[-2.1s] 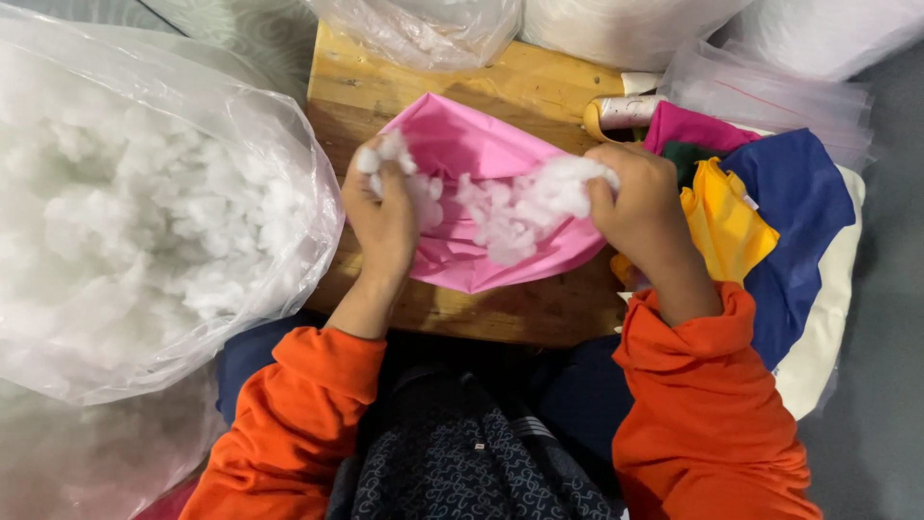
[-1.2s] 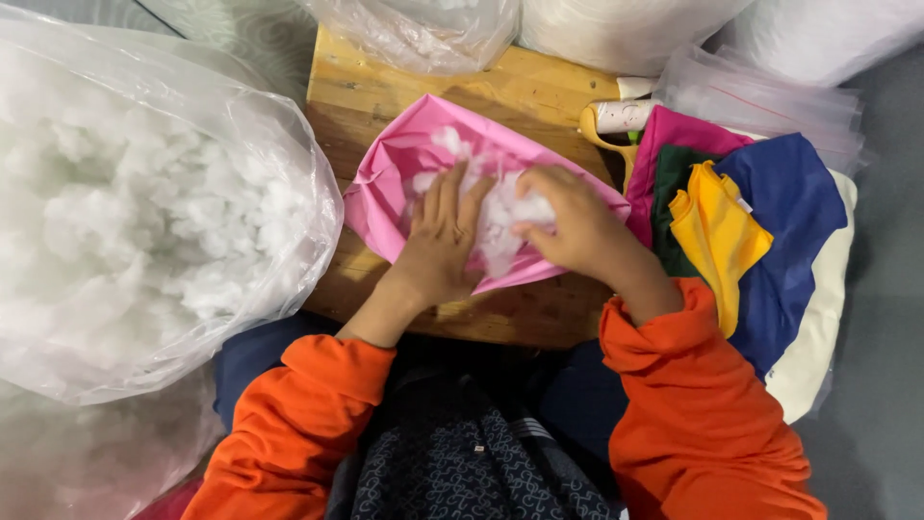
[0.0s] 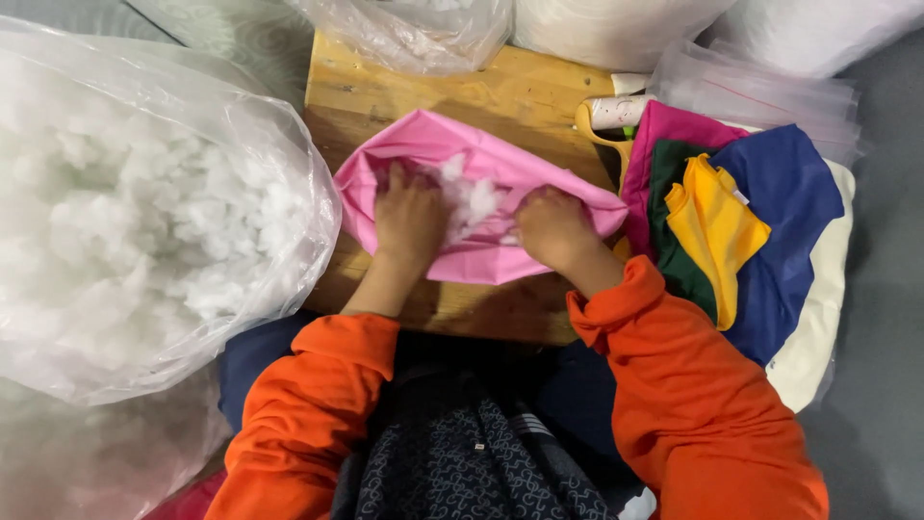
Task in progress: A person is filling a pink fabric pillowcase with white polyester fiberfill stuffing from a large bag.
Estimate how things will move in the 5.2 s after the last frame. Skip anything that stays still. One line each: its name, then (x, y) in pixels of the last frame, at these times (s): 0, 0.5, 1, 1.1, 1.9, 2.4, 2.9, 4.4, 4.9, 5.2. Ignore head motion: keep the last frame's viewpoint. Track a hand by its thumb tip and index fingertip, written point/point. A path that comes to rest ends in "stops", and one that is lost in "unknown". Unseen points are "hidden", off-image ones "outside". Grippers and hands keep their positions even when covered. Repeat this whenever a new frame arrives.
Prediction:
large clear bag of fiberfill: (94, 448) (94, 448) (94, 448) (94, 448) (94, 448) (13, 447) outside (18, 442) (25, 454) (47, 454)
handful of white fiberfill: (468, 202) (483, 198) (487, 201) (485, 201) (432, 235) stops
left hand: (452, 211)/(436, 196) (459, 241)/(460, 208) (449, 204)/(450, 192) (465, 209)/(457, 188) (257, 378)/(254, 364) outside (222, 395)/(241, 390) (279, 352)/(271, 339) (275, 367)/(237, 395) (272, 333)/(222, 289)
right hand: (513, 230)/(517, 223) (513, 226)/(502, 185) (532, 211)/(531, 216) (509, 208)/(515, 207) (397, 233)/(392, 216) (379, 243)/(368, 238) (260, 192)/(296, 73) (218, 370)/(218, 345) (262, 251)/(193, 216) (278, 178)/(204, 106)

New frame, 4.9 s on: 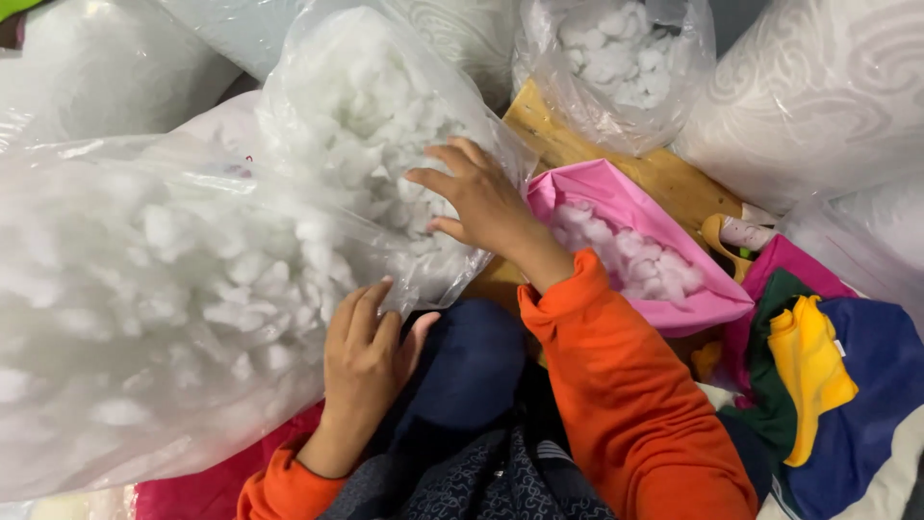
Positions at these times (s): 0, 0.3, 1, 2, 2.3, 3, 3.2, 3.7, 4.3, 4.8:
pink fabric pillowcase: (635, 248) (635, 248) (635, 248) (635, 248) (635, 248) (635, 248) (635, 248) (635, 248) (670, 236) (773, 181)
large clear bag of fiberfill: (166, 311) (161, 321) (165, 327) (212, 302) stops
handful of white fiberfill: hidden hidden (455, 162) (614, 142) (699, 242) (666, 239) (656, 248) (617, 258) (622, 265) (651, 257)
left hand: (433, 316)/(396, 325) (410, 293)/(400, 241) (428, 279)/(423, 276) (434, 207)/(443, 196) (609, 260)/(611, 216) (675, 250)/(692, 228) (661, 260)/(667, 239) (588, 253)/(608, 235) (556, 266)/(584, 258) (654, 265)/(668, 236)
right hand: (433, 226)/(408, 178) (458, 177)/(437, 105) (465, 173)/(440, 171) (614, 186)/(662, 151) (678, 263)/(704, 243) (664, 259)/(701, 212) (656, 258)/(667, 250) (629, 305)/(635, 265) (661, 299)/(679, 232) (668, 266)/(671, 239)

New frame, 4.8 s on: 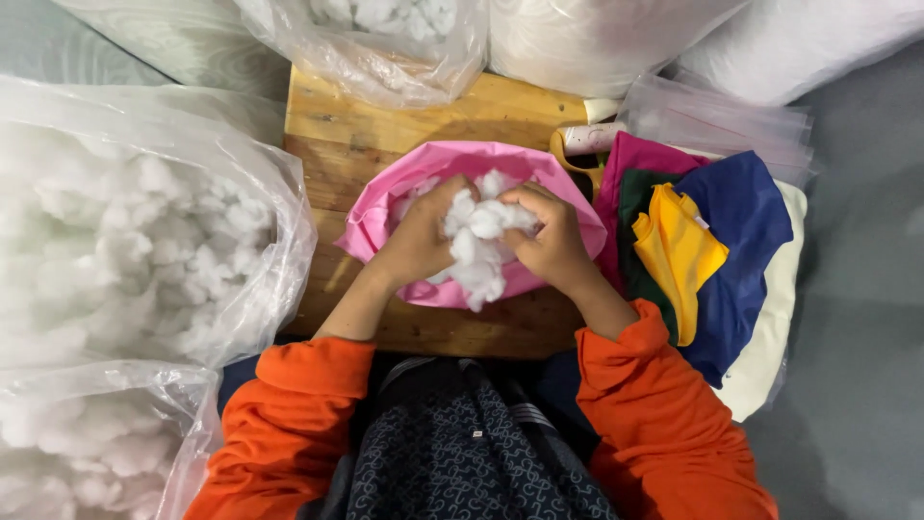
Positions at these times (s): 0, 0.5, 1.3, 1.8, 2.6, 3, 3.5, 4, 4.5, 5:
handful of white fiberfill: (479, 235) (469, 222) (480, 202) (438, 180) (468, 207) (464, 196) (468, 204) (477, 191) (495, 203) (491, 202)
left hand: (481, 247)/(483, 212) (422, 206)/(450, 179) (471, 191)/(476, 165) (428, 141)/(416, 135) (474, 205)/(479, 174) (437, 171)/(436, 145) (470, 188)/(484, 158) (439, 166)/(397, 129) (486, 231)/(486, 151) (428, 184)/(441, 135)
right hand: (504, 231)/(494, 206) (517, 218)/(500, 202) (492, 220)/(488, 210) (507, 204)/(511, 177) (482, 224)/(478, 197) (545, 193)/(530, 194) (482, 218)/(488, 177) (541, 173)/(546, 151) (478, 213)/(502, 140) (564, 191)/(550, 176)

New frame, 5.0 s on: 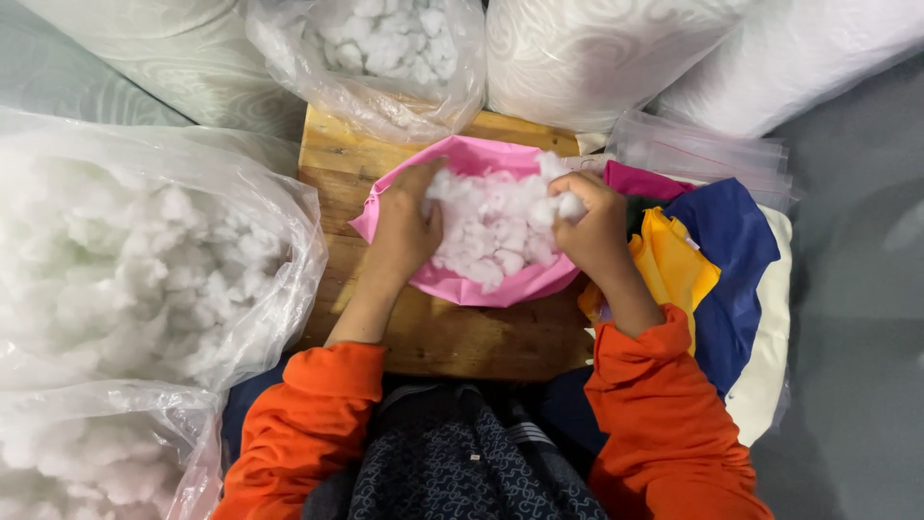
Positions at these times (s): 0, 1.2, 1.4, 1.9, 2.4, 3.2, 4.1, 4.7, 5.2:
left hand: (432, 209)/(445, 164) (462, 208)/(462, 189) (361, 180)/(339, 158) (384, 167)/(357, 167) (351, 179)/(318, 157) (407, 225)/(414, 204) (347, 201)/(358, 183) (377, 194)/(385, 193) (379, 177)/(387, 174)
right hand: (561, 213)/(547, 199) (505, 241)/(500, 232) (567, 209)/(592, 203) (603, 206)/(616, 231) (619, 222)/(641, 227) (524, 269)/(504, 229) (604, 247)/(594, 222) (587, 242)/(583, 233) (579, 227)/(575, 226)

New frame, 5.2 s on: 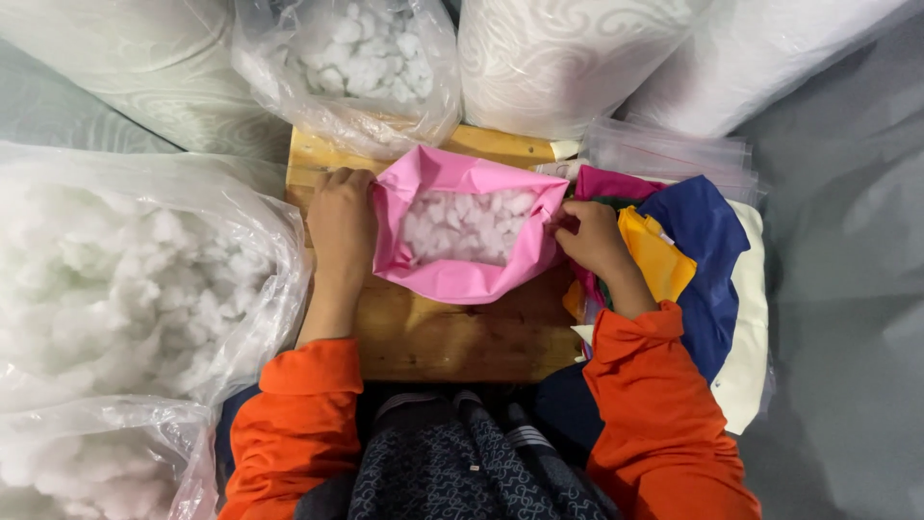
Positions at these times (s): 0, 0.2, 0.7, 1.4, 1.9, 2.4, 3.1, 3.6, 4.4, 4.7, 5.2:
pink fabric pillowcase: (465, 225) (468, 223) (458, 201) (449, 230) (450, 239) (463, 240) (461, 235) (460, 241) (457, 239) (450, 241) (458, 232)
left hand: (365, 190)/(373, 188) (363, 186)/(371, 183) (314, 163)/(319, 163) (274, 197)/(283, 204) (424, 261)/(432, 271) (422, 291)/(432, 209) (374, 185)/(331, 156) (335, 178)/(330, 168) (414, 264)/(414, 238) (427, 245)/(431, 231) (459, 286)/(466, 236)
right hand: (560, 229)/(556, 228) (570, 232)/(572, 227) (601, 221)/(597, 217) (616, 232)/(613, 227) (492, 254)/(475, 244) (507, 293)/(491, 194) (468, 281)/(441, 230) (475, 270)/(446, 247) (500, 273)/(489, 215) (494, 270)/(480, 233) (492, 267)/(482, 239)

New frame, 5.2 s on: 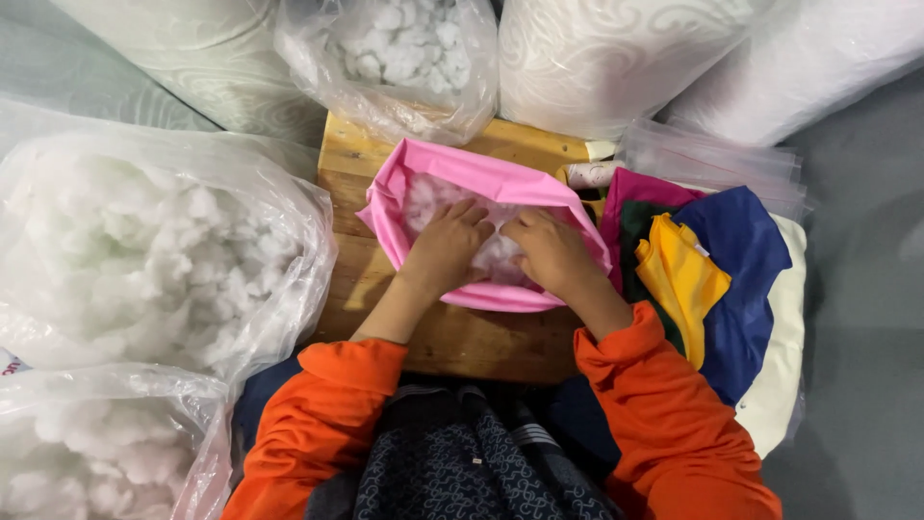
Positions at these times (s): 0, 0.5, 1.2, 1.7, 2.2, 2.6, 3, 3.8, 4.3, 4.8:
handful of white fiberfill: hidden hidden hidden hidden hidden (396, 261) (517, 256) (509, 240) (506, 267) (519, 233)
left hand: (481, 282)/(492, 232) (466, 271)/(474, 257) (191, 214)/(175, 190) (162, 251)/(77, 219) (193, 225)/(156, 183) (400, 267)/(417, 242) (514, 291)/(534, 216) (453, 235)/(473, 209) (472, 249)/(517, 202) (444, 210)/(445, 166)
right hand: (516, 265)/(508, 236) (537, 243)/(529, 182) (315, 291)/(293, 267) (148, 216)/(50, 195) (245, 246)/(246, 234) (402, 278)/(405, 250) (507, 274)/(502, 237) (527, 271)/(521, 212) (497, 274)/(495, 260) (559, 231)/(561, 199)

